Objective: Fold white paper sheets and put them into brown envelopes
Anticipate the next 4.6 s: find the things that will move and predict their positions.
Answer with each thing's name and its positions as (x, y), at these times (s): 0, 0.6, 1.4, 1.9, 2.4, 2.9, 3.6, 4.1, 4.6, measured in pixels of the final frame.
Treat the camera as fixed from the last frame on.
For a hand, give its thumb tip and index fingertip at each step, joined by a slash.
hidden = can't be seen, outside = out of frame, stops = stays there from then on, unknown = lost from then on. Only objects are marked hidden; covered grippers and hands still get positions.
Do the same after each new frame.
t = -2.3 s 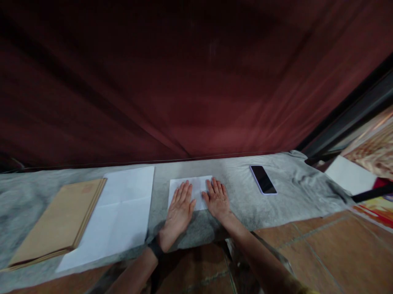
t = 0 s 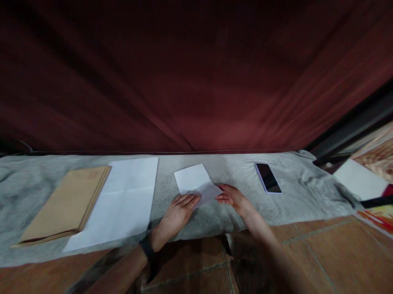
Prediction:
left hand: (193, 208)/(201, 199) (191, 198)/(190, 196) (180, 189)/(181, 190) (180, 189)/(178, 181) (196, 199)/(197, 186) (199, 204)/(197, 188) (188, 188)/(183, 176) stops
right hand: (220, 188)/(218, 188) (215, 191)/(213, 195) (213, 185)/(213, 188) (212, 185)/(213, 186) (212, 185)/(213, 185) (211, 183)/(210, 181) (195, 190)/(199, 178) (209, 187)/(211, 177) (196, 194)/(199, 181)

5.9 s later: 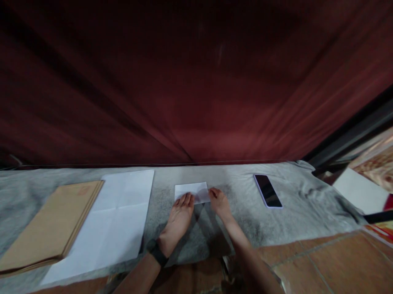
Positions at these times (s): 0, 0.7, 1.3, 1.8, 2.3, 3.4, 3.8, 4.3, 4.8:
folded white paper sheet: (192, 193) (185, 186) (192, 199) (190, 201) (190, 199) (192, 201) stops
left hand: (187, 207)/(195, 197) (182, 190)/(183, 188) (181, 201)/(177, 205) (178, 203)/(176, 206) (193, 207)/(192, 194) (192, 207)/(183, 193) (194, 208)/(182, 193) (194, 208)/(183, 193) (188, 207)/(181, 194)
right hand: (211, 191)/(206, 193) (200, 194)/(198, 193) (210, 190)/(207, 184) (187, 209)/(189, 196) (193, 210)/(191, 196) (201, 203)/(206, 190) (208, 200)/(207, 193) (209, 196)/(206, 199) (207, 198)/(203, 202)

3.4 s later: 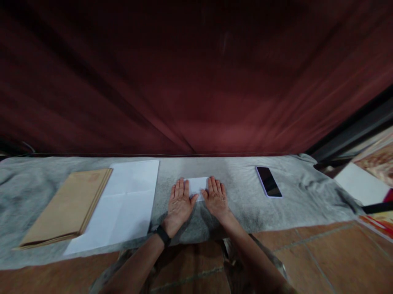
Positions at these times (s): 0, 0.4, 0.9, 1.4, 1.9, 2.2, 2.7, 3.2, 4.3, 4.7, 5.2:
folded white paper sheet: (195, 189) (195, 188) (197, 188) (197, 188) (199, 178) (194, 179) (196, 185) (196, 187) (196, 188) stops
left hand: (195, 195)/(186, 182) (197, 195)/(186, 182) (197, 196)/(186, 182) (192, 195)/(184, 182) (187, 190)/(184, 177) (191, 187)/(188, 172) (187, 188)/(187, 182) unknown
right hand: (204, 191)/(209, 179) (210, 188)/(210, 183) (211, 184)/(209, 188) (209, 187)/(206, 191) (213, 178)/(211, 182) (201, 190)/(196, 187) (204, 188)/(199, 181) (211, 185)/(209, 182) (195, 197)/(195, 184) stops

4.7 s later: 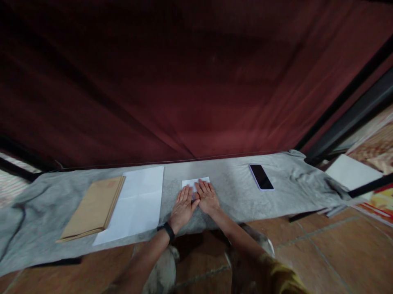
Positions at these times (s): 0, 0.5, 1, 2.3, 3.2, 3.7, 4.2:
folded white paper sheet: (196, 188) (196, 189) (196, 188) (196, 189) (207, 184) stops
left hand: (196, 202)/(191, 190) (192, 203)/(187, 191) (192, 204)/(188, 192) (189, 187)/(183, 186) (200, 196)/(200, 195) (202, 199)/(202, 192) (199, 199)/(203, 192)
right hand: (195, 194)/(195, 184) (196, 194)/(196, 184) (207, 194)/(208, 183) (210, 194)/(209, 185) (217, 176)/(205, 178) (215, 175)/(203, 180) (207, 186)/(205, 187)

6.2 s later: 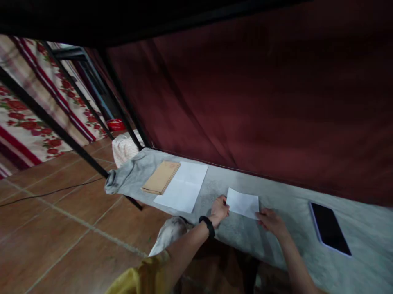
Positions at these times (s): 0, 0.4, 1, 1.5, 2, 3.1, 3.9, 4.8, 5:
right hand: (258, 213)/(259, 218) (239, 208)/(238, 199) (238, 207)/(237, 197) (243, 207)/(245, 197) (254, 209)/(258, 200) (240, 214)/(241, 202) (239, 213)/(240, 201) (257, 206)/(256, 207) (256, 210)/(254, 214)

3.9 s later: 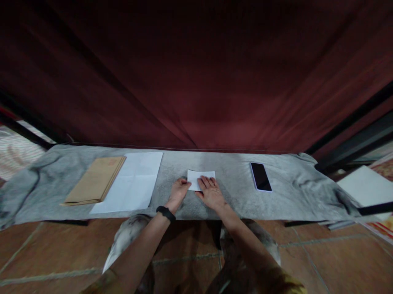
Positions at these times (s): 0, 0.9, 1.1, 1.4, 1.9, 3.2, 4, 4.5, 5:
folded white paper sheet: (201, 180) (199, 182) (198, 181) (200, 182) (198, 181) (196, 181) (196, 177) (209, 181) (208, 183)
left hand: (191, 184)/(189, 184) (192, 183)/(189, 179) (188, 178)/(185, 171) (194, 184)/(195, 175) (200, 192)/(199, 180) (188, 180)/(185, 182) (194, 176)/(196, 176) (193, 183)/(192, 179) (195, 188)/(195, 179)
right hand: (197, 192)/(198, 181) (212, 180)/(211, 181) (212, 184)/(211, 187) (212, 185)/(213, 188) (202, 185)/(202, 176) (201, 188)/(202, 176) (197, 192)/(201, 179) (206, 184)/(206, 188) unknown

